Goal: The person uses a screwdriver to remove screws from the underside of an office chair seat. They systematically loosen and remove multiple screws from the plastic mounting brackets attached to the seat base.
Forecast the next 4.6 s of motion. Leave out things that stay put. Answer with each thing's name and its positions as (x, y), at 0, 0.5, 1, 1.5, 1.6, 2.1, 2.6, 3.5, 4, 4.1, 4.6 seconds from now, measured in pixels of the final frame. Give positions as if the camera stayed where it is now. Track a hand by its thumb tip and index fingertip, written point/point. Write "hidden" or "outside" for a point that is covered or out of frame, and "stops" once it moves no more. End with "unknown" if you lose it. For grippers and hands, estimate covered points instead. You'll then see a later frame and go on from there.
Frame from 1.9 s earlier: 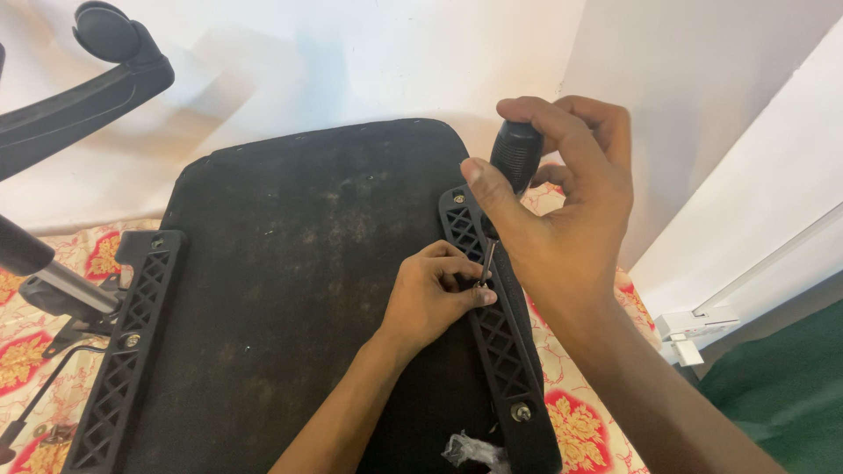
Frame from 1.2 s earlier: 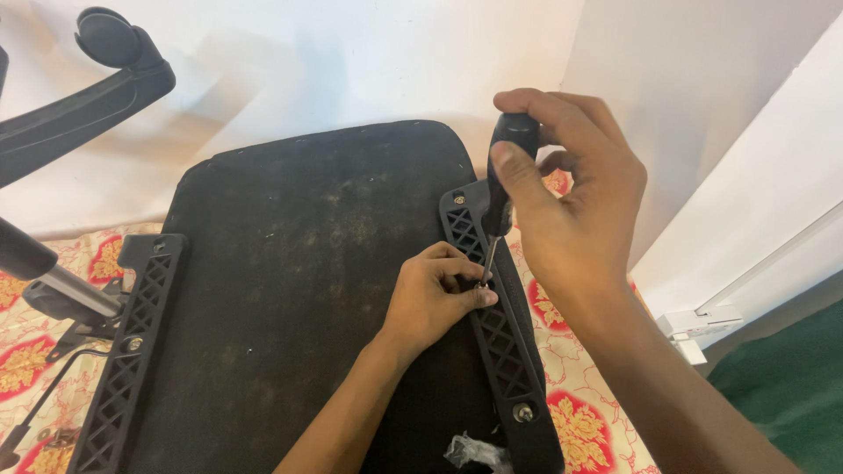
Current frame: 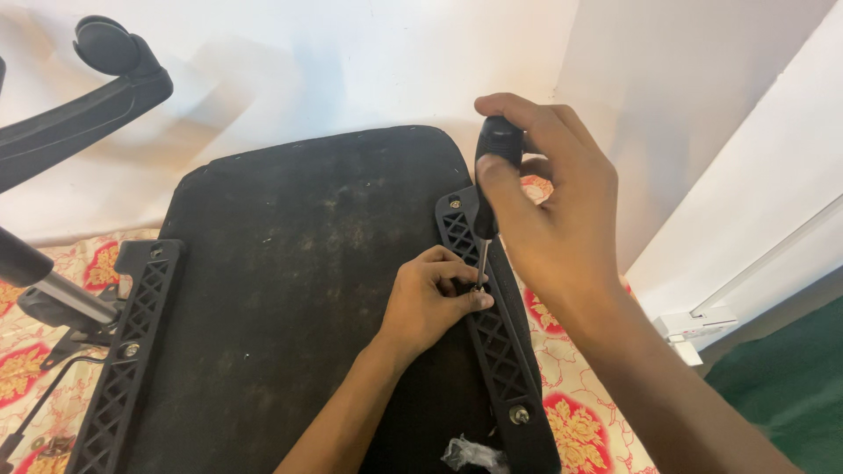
right hand: (481, 163)/(480, 111) (488, 152)/(491, 117) (466, 155)/(492, 122) (470, 160)/(502, 106) (465, 152)/(502, 109) (465, 147)/(487, 111) (468, 144)/(475, 120) (473, 162)/(483, 115) (471, 151)/(475, 102) (452, 160)/(476, 109) (484, 148)/(479, 97)

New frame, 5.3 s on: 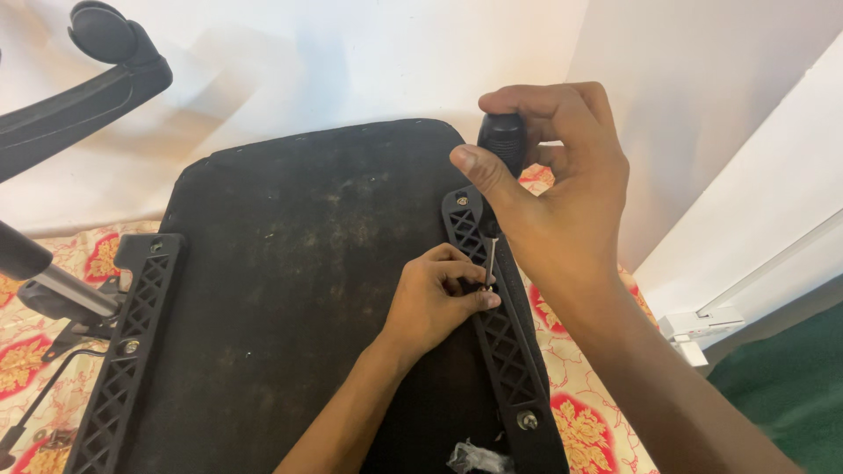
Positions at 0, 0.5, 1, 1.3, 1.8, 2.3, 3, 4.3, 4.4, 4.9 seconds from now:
black-handled screwdriver: (494, 199) (492, 198) (495, 199) (499, 194) (504, 198) (505, 200) (508, 197) (505, 195) (502, 196) (517, 195)
right hand: (462, 150)/(487, 108) (453, 146)/(480, 98) (452, 144)/(478, 98) (505, 140)/(490, 98) (502, 146)/(506, 100) (502, 146)/(508, 107) (519, 152)/(523, 106) (514, 147)/(512, 102) (490, 151)/(507, 110) (518, 133)/(525, 96)

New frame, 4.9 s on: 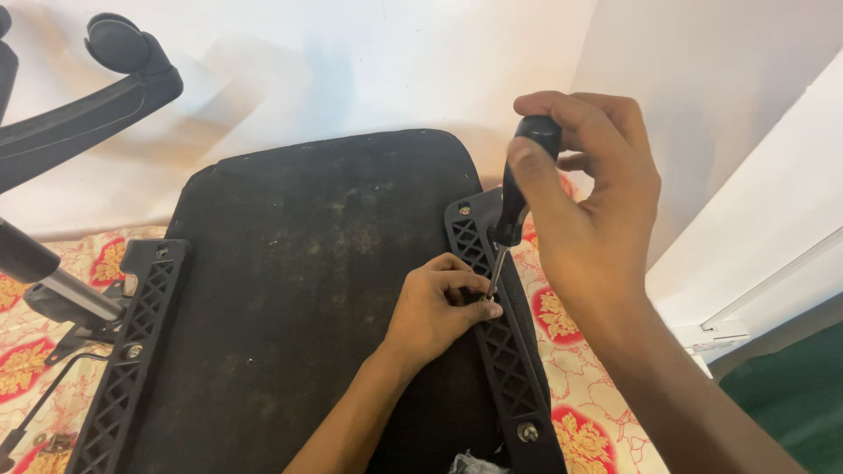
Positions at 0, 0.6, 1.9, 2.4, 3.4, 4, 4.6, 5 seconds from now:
right hand: (515, 145)/(522, 109) (507, 154)/(529, 119) (509, 143)/(518, 109) (484, 162)/(515, 118) (487, 147)/(513, 107) (495, 157)/(508, 119) (499, 148)/(509, 110) (510, 161)/(522, 109)

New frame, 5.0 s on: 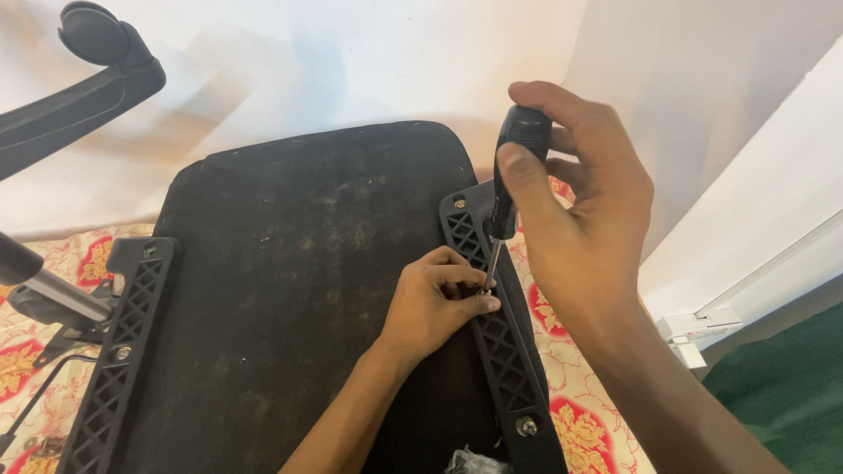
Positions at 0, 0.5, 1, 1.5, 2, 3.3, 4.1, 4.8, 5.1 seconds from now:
right hand: (508, 150)/(520, 96) (523, 146)/(522, 107) (519, 150)/(525, 100) (513, 160)/(529, 117) (502, 148)/(511, 102) (506, 136)/(508, 92) (492, 135)/(523, 111) (498, 152)/(514, 102) (500, 149)/(511, 103)

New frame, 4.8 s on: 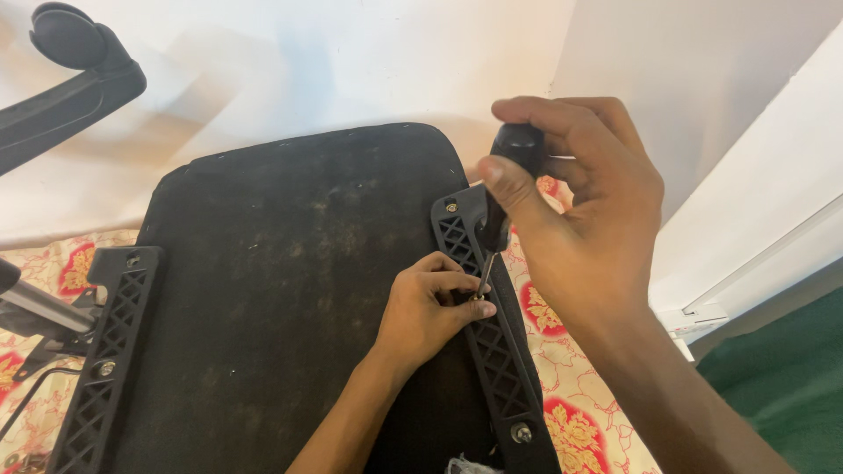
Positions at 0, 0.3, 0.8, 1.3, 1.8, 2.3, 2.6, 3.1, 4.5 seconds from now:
black-handled screwdriver: (498, 209) (496, 204) (493, 208) (499, 197) (499, 207) (518, 209) (515, 206) (510, 204) (509, 198)
right hand: (491, 158)/(507, 108) (493, 155)/(504, 109) (492, 162)/(497, 126) (501, 139)/(510, 91) (479, 164)/(503, 112) (510, 160)/(530, 126) (532, 156)/(544, 109) (542, 147)/(527, 98) (533, 134)/(543, 84)

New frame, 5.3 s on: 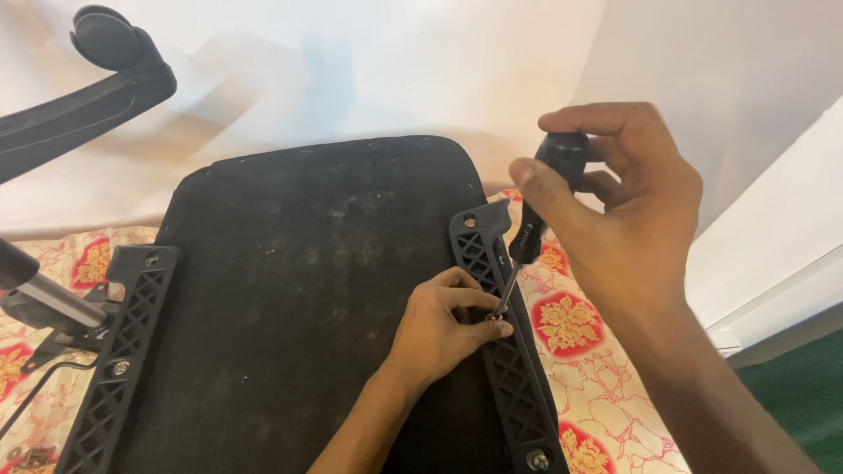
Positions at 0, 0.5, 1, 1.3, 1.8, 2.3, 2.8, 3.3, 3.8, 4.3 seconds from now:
black-handled screwdriver: (533, 221) (530, 215) (521, 215) (518, 211) (523, 217) (560, 214) (600, 213) (536, 303) (543, 315) (549, 314)
left hand: (509, 331)/(501, 305) (510, 329)/(502, 304) (510, 331)/(503, 306) (508, 327)/(500, 305) (514, 326)/(499, 305) (512, 325)/(496, 307) (508, 341)/(506, 297) (486, 331)/(502, 304) (466, 330)/(501, 301) (465, 313)/(482, 307)
right hand: (532, 166)/(548, 132) (532, 161)/(543, 120) (516, 162)/(537, 117) (534, 146)/(518, 120) (518, 150)/(535, 103) (607, 139)/(621, 96) (669, 126)/(682, 101) (489, 336)/(493, 275) (492, 336)/(488, 283) (498, 326)/(493, 292)

